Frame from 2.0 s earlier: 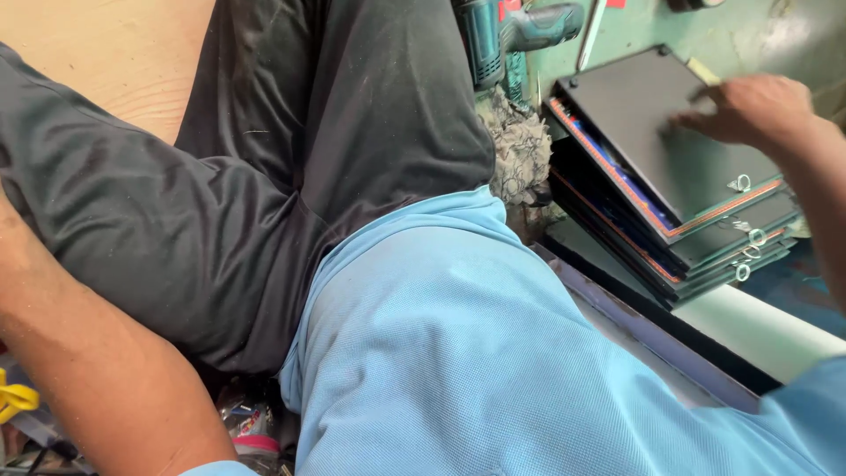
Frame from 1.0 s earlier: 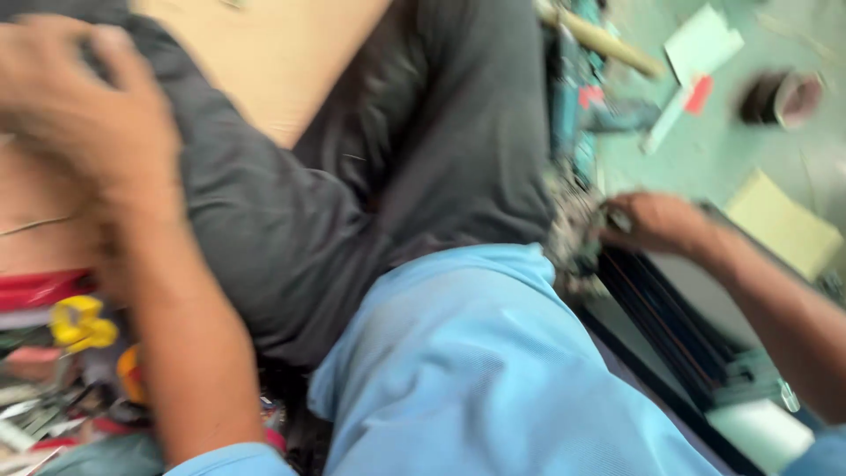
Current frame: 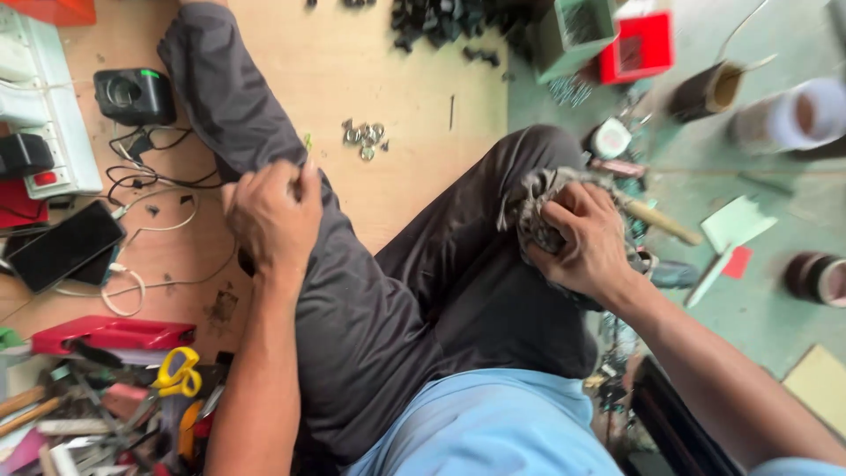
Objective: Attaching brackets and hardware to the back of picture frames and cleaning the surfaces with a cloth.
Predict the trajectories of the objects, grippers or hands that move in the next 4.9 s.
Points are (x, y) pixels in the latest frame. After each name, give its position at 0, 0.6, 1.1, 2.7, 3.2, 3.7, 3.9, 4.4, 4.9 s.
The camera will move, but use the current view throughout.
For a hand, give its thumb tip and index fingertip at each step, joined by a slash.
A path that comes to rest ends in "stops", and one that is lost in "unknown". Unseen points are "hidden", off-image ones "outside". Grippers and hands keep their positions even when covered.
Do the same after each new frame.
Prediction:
grey patterned cloth: (555, 212) (543, 209) (546, 214) hidden (430, 264) (286, 411) (286, 393) (332, 210) (472, 157)
black-backed frame with colourful deity picture: hidden (575, 9) (586, 4) (440, 234) (471, 217) (458, 214) (472, 208) (480, 222) (464, 224)
left hand: (312, 160)/(295, 186) outside/(489, 7) outside (309, 183)/(343, 175) (325, 181)/(355, 185) (337, 172)/(385, 180) (317, 170)/(373, 178) (331, 179)/(371, 175) (341, 184)/(369, 197)
right hand: (535, 256)/(544, 224) (528, 255)/(557, 242) (529, 262)/(553, 248) unknown

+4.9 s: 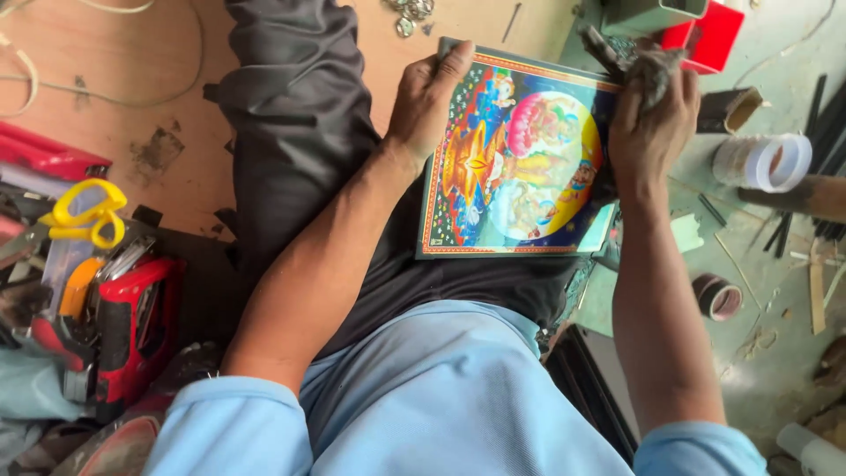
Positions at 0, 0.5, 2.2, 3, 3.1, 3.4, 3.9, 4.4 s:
grey patterned cloth: (645, 82) (647, 228) (610, 176) (638, 284) stops
black-backed frame with colourful deity picture: (522, 152) (560, 101) (534, 163) (502, 195) (503, 202) (521, 193) stops
left hand: (463, 47)/(478, 78) (436, 21)/(468, 38) (486, 53)/(496, 44) (465, 56)/(465, 65) (468, 41)/(468, 53) outside unknown
right hand: (637, 90)/(642, 62) (669, 194)/(658, 173) (665, 106)/(675, 117) (650, 158)/(661, 161) (659, 84)/(667, 102) outside outside outside

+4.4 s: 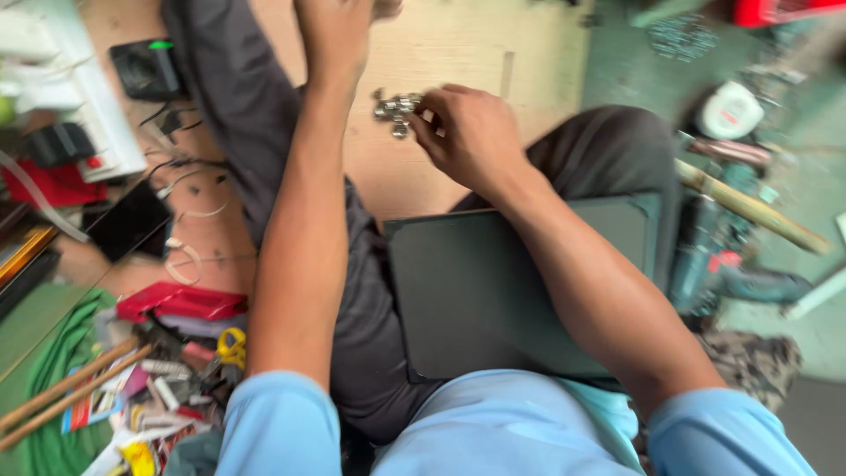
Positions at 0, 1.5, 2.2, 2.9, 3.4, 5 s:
black-backed frame with colourful deity picture: (522, 291) (486, 288) (495, 291) (489, 289) (486, 291) (468, 277)
small round black spacer: hidden (631, 228) (635, 232) (630, 226) (625, 225) (605, 215)
left hand: outside/(377, 4) (626, 237)/(635, 215) (632, 243)/(624, 217) (625, 234)/(619, 211) (622, 230)/(616, 211) (609, 223)/(597, 201)
right hand: (411, 121)/(421, 119) (655, 240)/(666, 213) (796, 100)/(789, 103) unknown

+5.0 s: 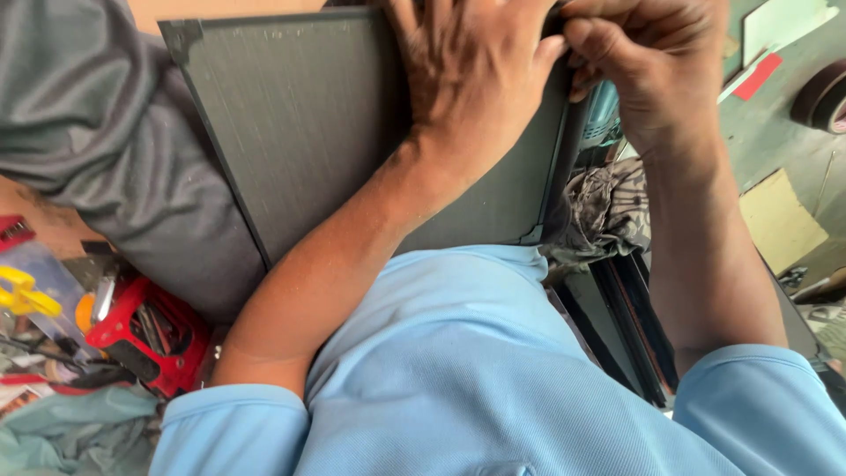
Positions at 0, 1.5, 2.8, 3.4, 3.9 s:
black-backed frame with colourful deity picture: (370, 139) (385, 168) (383, 150) (409, 143) (417, 135)
wooden-handled hammer: hidden (691, 32) (770, 18) (720, 61) (720, 61)
teal cordless drill: (601, 116) (601, 116) (601, 116) (601, 116) (651, 137)
small round black spacer: (555, 25) (559, 61) (559, 61) (573, 50) (580, 40)
left hand: (556, 42)/outside (538, 80)/(540, 26) (545, 80)/(579, 9) (579, 70)/(585, 37) (567, 65)/(587, 32)
right hand: (580, 17)/(575, 11) (695, 102)/(719, 80) (749, 66)/(771, 44) (600, 74)/outside (634, 124)/(734, 71)

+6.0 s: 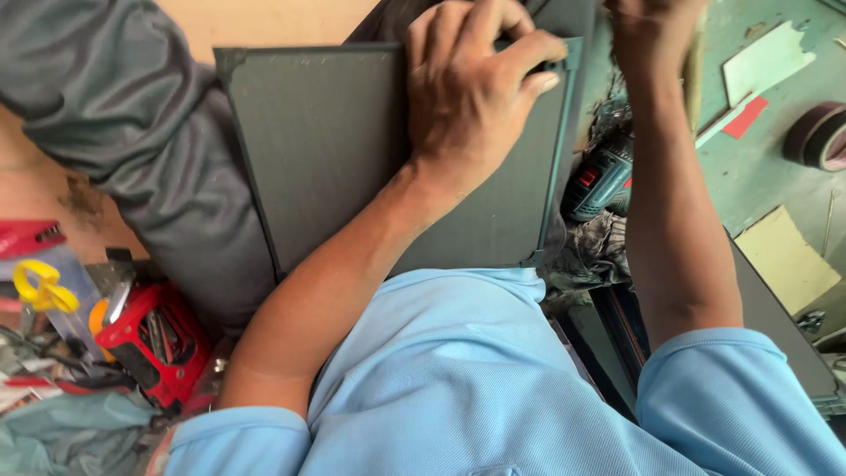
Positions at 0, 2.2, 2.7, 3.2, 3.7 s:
wooden-handled hammer: (693, 82) (655, 81) (626, 81) stops
teal cordless drill: (601, 178) (601, 178) (600, 169) (686, 140) (739, 188)
left hand: (554, 75)/(555, 51) (545, 69)/(547, 31) (544, 71)/(544, 43) (546, 66)/(544, 57) (560, 82)/(559, 68)
right hand: outside (656, 159)/(667, 151) (610, 209)/(639, 160) (644, 197)/(667, 174) (716, 211)/(733, 187)

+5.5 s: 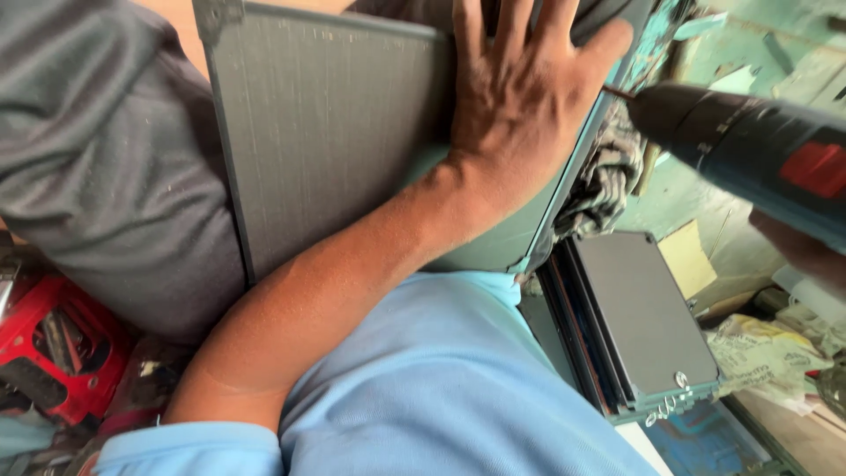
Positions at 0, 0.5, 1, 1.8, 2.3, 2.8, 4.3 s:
black-backed frame with colourful deity picture: (397, 152) (401, 142) (415, 143) (440, 156) (380, 99) (409, 57) (430, 58)
teal cordless drill: hidden hidden (730, 244) (630, 177) (602, 180) stops
left hand: (565, 49)/(604, 27) (575, 51)/(597, 49) (601, 69)/(621, 70) (634, 97)/outside outside outside outside

